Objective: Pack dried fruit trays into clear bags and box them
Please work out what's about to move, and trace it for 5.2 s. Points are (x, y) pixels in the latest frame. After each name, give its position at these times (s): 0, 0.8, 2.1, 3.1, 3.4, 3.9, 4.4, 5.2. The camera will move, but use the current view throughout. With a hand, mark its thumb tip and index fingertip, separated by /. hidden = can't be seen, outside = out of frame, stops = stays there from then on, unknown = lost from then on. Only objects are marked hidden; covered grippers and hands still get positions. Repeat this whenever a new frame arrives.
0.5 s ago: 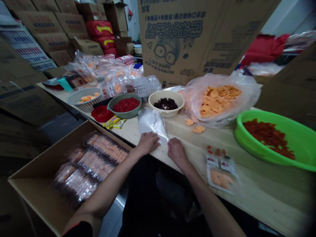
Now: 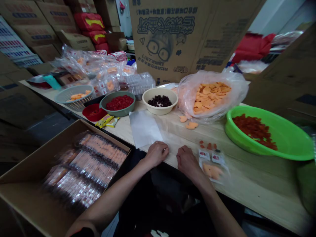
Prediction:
clear plastic tray of dried fruit: (212, 162) (212, 163) (208, 184) (207, 193) (202, 177) (193, 161) (192, 143) (196, 151)
clear plastic bag: (172, 138) (193, 146) (191, 147) (188, 151) (192, 153) (190, 151) (191, 142) (195, 155)
left hand: (169, 148)/(168, 155) (180, 163)/(196, 150) (178, 152)/(197, 145) (169, 158)/(196, 150) (176, 162)/(203, 156) (189, 186)/(195, 168) (184, 157)/(186, 159) (182, 166)/(192, 165)
right hand: (179, 155)/(178, 156) (225, 157)/(225, 152) (210, 171)/(206, 167) (207, 172)/(197, 166) (206, 161)/(201, 155) (203, 155)/(202, 152) (193, 167)/(185, 166) (194, 149)/(185, 141)

